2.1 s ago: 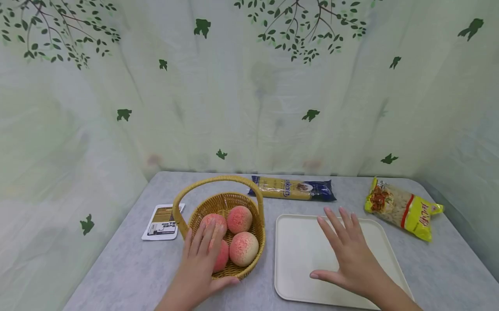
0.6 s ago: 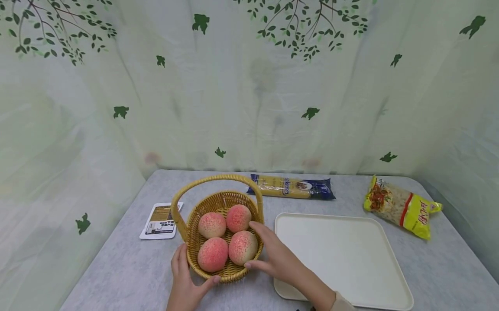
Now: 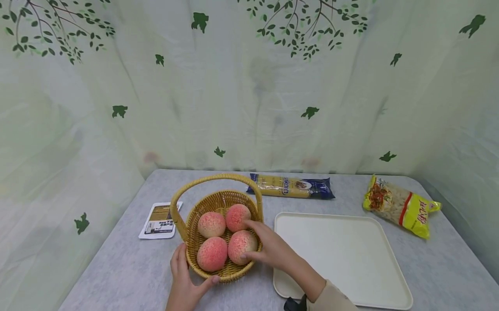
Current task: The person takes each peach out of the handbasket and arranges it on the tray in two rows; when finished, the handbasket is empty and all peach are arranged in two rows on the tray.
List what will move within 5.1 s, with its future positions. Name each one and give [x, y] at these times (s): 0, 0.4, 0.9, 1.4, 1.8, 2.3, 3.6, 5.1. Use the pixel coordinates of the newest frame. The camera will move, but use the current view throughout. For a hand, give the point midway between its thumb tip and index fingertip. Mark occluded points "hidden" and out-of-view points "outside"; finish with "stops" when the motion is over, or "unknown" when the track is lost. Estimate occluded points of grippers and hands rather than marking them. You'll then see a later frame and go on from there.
pink and cream peach: [242, 247] [242, 248] [241, 248] [242, 247] [257, 236] [299, 226] [304, 227] [304, 227]
right hand: [235, 236] [231, 241] [228, 246] [229, 243] [247, 235] [288, 223] [273, 220] [218, 232]

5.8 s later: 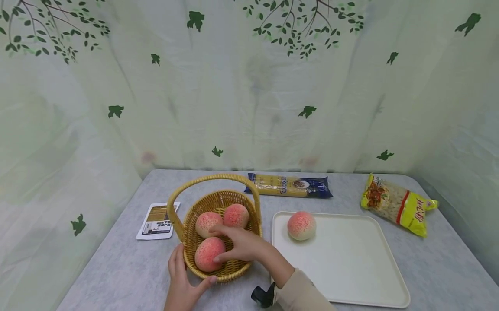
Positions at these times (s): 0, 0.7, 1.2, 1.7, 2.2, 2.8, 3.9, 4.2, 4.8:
pink and cream peach: [210, 254] [209, 255] [213, 247] [258, 238] [322, 230] [341, 229] stops
right hand: [204, 244] [199, 249] [202, 243] [250, 235] [311, 225] [333, 220] [319, 219] [274, 234] [232, 230]

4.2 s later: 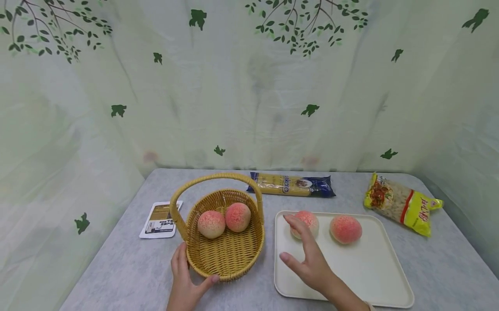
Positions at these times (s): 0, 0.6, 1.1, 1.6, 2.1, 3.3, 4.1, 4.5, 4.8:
pink and cream peach: [238, 217] [238, 217] [238, 217] [237, 216] [235, 216] [234, 231] [310, 259] [310, 265] [309, 265]
right hand: [276, 233] [235, 230] [226, 220] [223, 212] [222, 213] [223, 228] [299, 254] stops

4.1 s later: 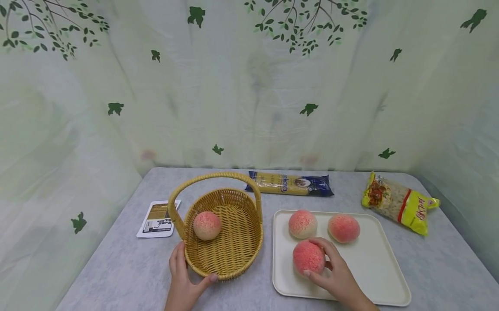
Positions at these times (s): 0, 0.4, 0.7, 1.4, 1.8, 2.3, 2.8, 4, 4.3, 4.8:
pink and cream peach: [207, 225] [207, 225] [207, 225] [207, 225] [207, 225] [207, 225] [207, 225] [206, 229] [205, 232] [206, 239]
right hand: [298, 253] [297, 259] [298, 256] [262, 243] [232, 231] [218, 222] [212, 218] [196, 225] [194, 230] [194, 236]

